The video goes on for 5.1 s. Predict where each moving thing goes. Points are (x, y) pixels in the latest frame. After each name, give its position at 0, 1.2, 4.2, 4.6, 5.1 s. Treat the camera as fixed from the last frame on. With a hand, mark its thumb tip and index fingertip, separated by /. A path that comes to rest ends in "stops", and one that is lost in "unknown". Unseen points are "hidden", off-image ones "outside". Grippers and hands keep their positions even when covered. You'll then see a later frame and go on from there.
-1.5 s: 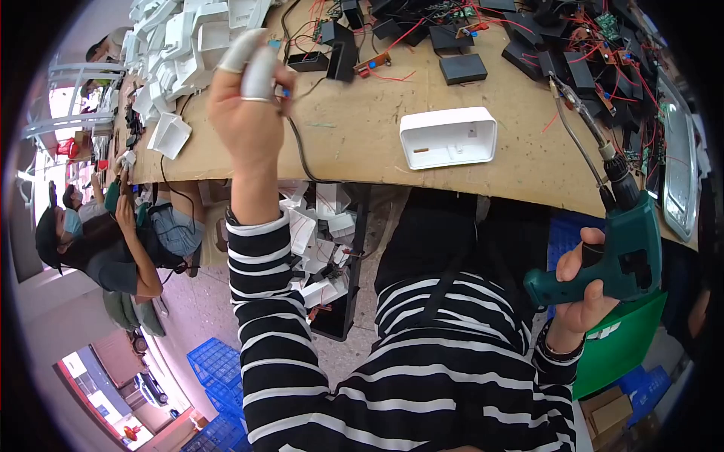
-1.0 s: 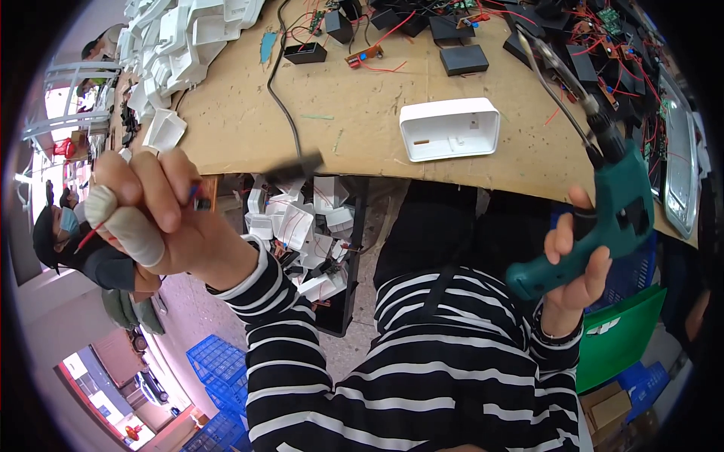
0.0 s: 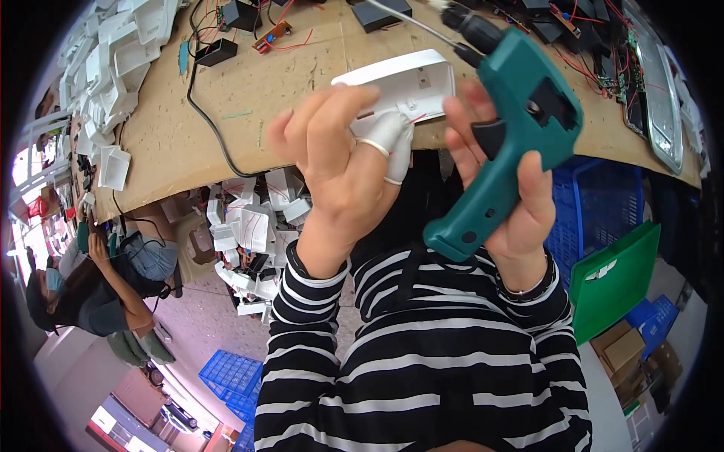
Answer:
teal soldering gun: (526, 113) (544, 240) (540, 228) (561, 244) (596, 216)
circuit board with red wires and black box: (416, 119) (415, 87) stops
left hand: (393, 133)/(384, 120) (401, 100)/(391, 90) (399, 102)/(388, 99) (396, 102)/(388, 99) (393, 109)/(387, 105)
right hand: (542, 147)/(498, 82) (503, 285)/(514, 249) (493, 292)/(523, 217) (510, 309)/(541, 230) (567, 282)/(563, 190)

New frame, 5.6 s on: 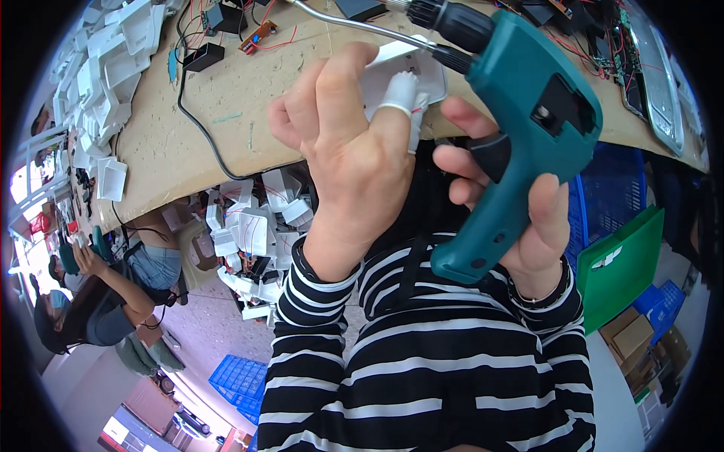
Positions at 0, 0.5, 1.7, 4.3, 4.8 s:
teal soldering gun: (532, 113) (522, 97) (532, 89) (543, 207) (545, 208)
circuit board with red wires and black box: (416, 110) (428, 128) (414, 102) (403, 68) (403, 68)
left hand: (399, 112)/(388, 105) (405, 136)/(399, 134) (413, 131)/(409, 111) (384, 84)/(386, 71) (385, 84)/(385, 73)
right hand: (567, 176)/(489, 85) (549, 159)/(470, 92) (564, 141)/(483, 80) (495, 252)/(505, 226) (497, 255)/(507, 219)

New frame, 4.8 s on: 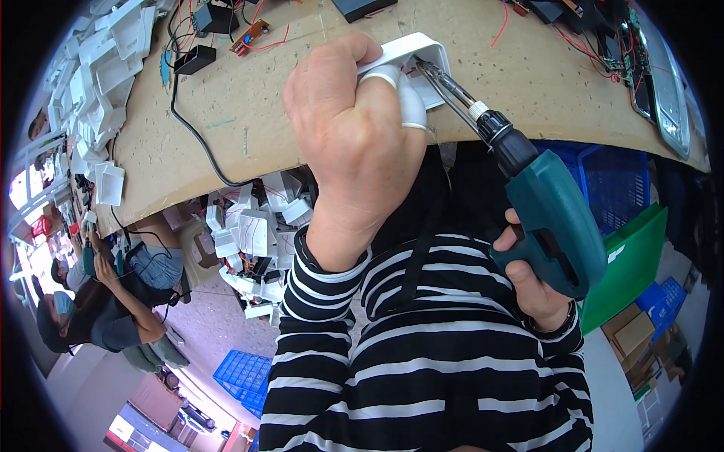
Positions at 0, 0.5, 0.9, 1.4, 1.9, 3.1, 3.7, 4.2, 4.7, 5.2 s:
teal soldering gun: (551, 217) (552, 219) (559, 232) (594, 241) (633, 237) (641, 187) (639, 180) (639, 193) (643, 204) (642, 198)
white plastic housing: (402, 71) (403, 71) (401, 74) (400, 71) (192, 280) hidden hidden hidden hidden hidden
white plastic housing: hidden hidden hidden hidden hidden (159, 23) (151, 82) (376, 52) (384, 70) (384, 70)
left hand: (385, 85)/(384, 74) (384, 85)/(386, 74) (393, 96)/(383, 90) (391, 87)/(381, 82) (208, 272)/(178, 257) (155, 44)/(150, 36) (141, 95)/(139, 81) (367, 120)/(368, 102) (264, 83)/(255, 56) (268, 27)/(263, 13)
right hand: (499, 264)/(512, 227) (500, 278)/(524, 201) (514, 287)/(528, 232) (545, 297)/(569, 217) (593, 279)/(608, 191) (607, 233)/(622, 157) (614, 226)/(618, 151) (610, 240)/(626, 165) (613, 254)/(634, 174) (613, 246)/(634, 172)

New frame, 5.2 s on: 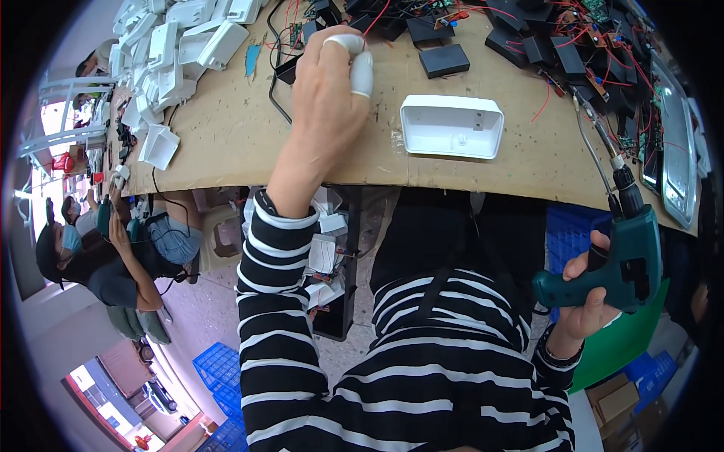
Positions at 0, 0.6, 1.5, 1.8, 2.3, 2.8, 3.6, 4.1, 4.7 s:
teal soldering gun: (630, 254) (626, 247) (625, 233) (596, 175) (556, 152) (547, 145) (610, 245) (604, 283) (584, 278)
white plastic housing: (451, 127) (451, 127) (451, 127) (451, 127) (451, 127) (454, 125) (465, 122) (470, 130) (467, 124)
circuit board with red wires and black box: hidden hidden (253, 84) (360, 121) (400, 228) (460, 168) (467, 137) (480, 172) (469, 138)
left hand: (364, 62)/(363, 49) (370, 21)/(369, 10) (230, 60)/(235, 27) (356, 137)/(366, 112) (385, 240)/(386, 220) (447, 175)/(450, 160) (452, 150)/(444, 147) (467, 163)/(467, 151) (458, 136)/(449, 128)
right hand: (600, 289)/(628, 234) (597, 284)/(625, 228) (611, 280)/(612, 212) (598, 221)/(581, 154) (565, 181)/(539, 131) (565, 169)/(531, 124) (584, 295)/(584, 212) (567, 334)/(589, 262) (548, 335)/(565, 261)

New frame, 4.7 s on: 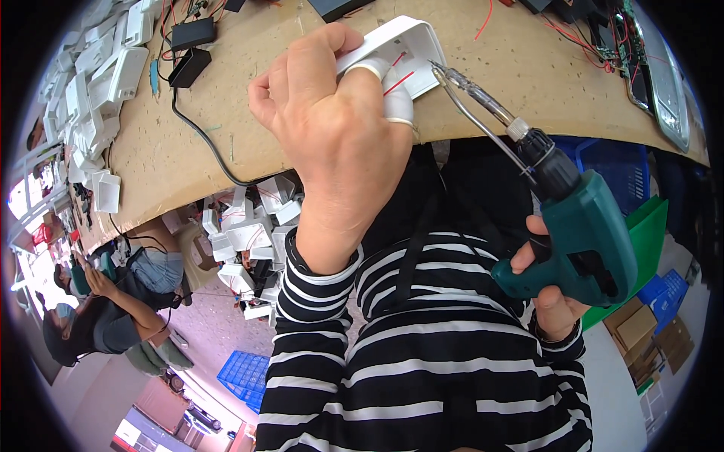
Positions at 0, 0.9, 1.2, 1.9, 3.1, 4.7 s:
teal soldering gun: (585, 232) (571, 189) (578, 185) (577, 183) (576, 192) (493, 53)
left hand: (381, 80)/(365, 73) (378, 85)/(362, 85) (383, 82)/(363, 88) (381, 82)/(362, 86) (386, 85)/(371, 82) (386, 98)/(378, 76)
right hand: (547, 310)/(558, 209) (544, 250)/(564, 165) (548, 247)/(567, 163) (546, 249)/(563, 169) (543, 261)/(565, 176) (533, 95)/(438, 41)

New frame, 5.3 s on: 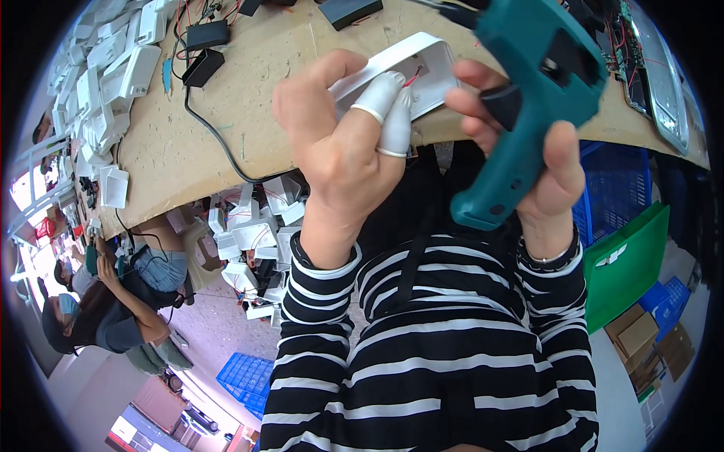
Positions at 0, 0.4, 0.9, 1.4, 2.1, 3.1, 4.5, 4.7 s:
teal soldering gun: (543, 68) (631, 152) (583, 103) (507, 73) (506, 85) (591, 234) (564, 193) (563, 191)
white plastic housing: (396, 79) (374, 70) (367, 76) (374, 79) (377, 80) (395, 73) stops
circuit board with red wires and black box: (411, 82) (414, 148) (400, 150) (404, 150) (409, 149) (415, 142) stops
left hand: (398, 106)/(393, 87) (380, 126)/(382, 106) (360, 148)/(369, 111) (378, 114)/(365, 95) (379, 110)/(370, 91) (381, 97)/(376, 85) stops
right hand: (576, 127)/(487, 49) (630, 226)/(584, 131) (615, 160)/(541, 74) (543, 108)/(468, 47) (540, 127)/(477, 62) (561, 307)/(565, 211) (521, 261)/(543, 179) (524, 255)/(547, 175)

